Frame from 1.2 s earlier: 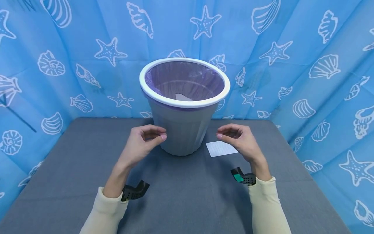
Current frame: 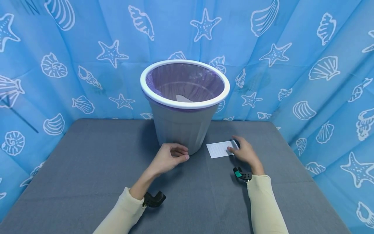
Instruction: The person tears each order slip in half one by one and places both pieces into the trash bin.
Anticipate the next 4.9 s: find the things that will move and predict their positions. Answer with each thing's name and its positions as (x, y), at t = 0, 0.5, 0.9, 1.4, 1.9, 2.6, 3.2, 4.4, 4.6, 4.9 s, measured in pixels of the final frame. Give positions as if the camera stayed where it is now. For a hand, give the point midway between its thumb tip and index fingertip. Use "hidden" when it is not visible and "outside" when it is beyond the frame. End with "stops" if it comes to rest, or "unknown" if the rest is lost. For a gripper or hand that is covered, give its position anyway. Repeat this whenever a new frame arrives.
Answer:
white lined paper order slip: (221, 150) (219, 154) (212, 162) (199, 173) (194, 172) (190, 162) (187, 156) (182, 150) stops
left hand: (192, 155) (197, 162) (195, 163) (195, 165) (194, 166) (190, 156) (187, 146) (184, 140) stops
right hand: (234, 142) (229, 149) (222, 159) (206, 166) (200, 166) (192, 155) (190, 147) (187, 141) stops

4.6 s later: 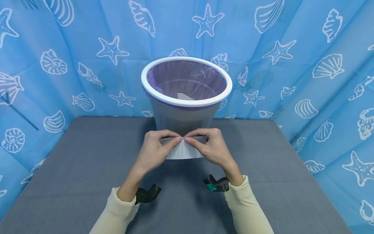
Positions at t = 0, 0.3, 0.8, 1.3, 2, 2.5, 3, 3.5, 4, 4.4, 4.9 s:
white lined paper order slip: (184, 150) (183, 152) (181, 153) (181, 152) (182, 149) (185, 147) (191, 143) (196, 148) (197, 148) (201, 140) (208, 107)
torn half of white paper slip: hidden hidden hidden hidden hidden hidden hidden (166, 146) (169, 149) (169, 139) (168, 108)
left hand: (185, 139) (185, 139) (185, 140) (183, 138) (181, 137) (179, 135) (176, 133) (174, 131) (179, 134) (179, 122) (181, 88)
right hand: (188, 140) (188, 140) (189, 141) (189, 140) (191, 139) (192, 139) (195, 137) (197, 137) (197, 137) (201, 128) (206, 93)

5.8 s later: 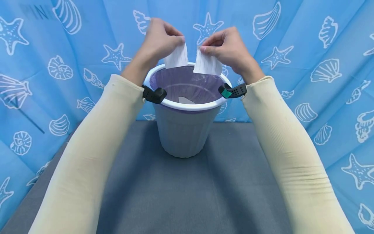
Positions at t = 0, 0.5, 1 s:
left hand: (187, 38) (185, 44) (181, 48)
right hand: (204, 49) (205, 55) (206, 57)

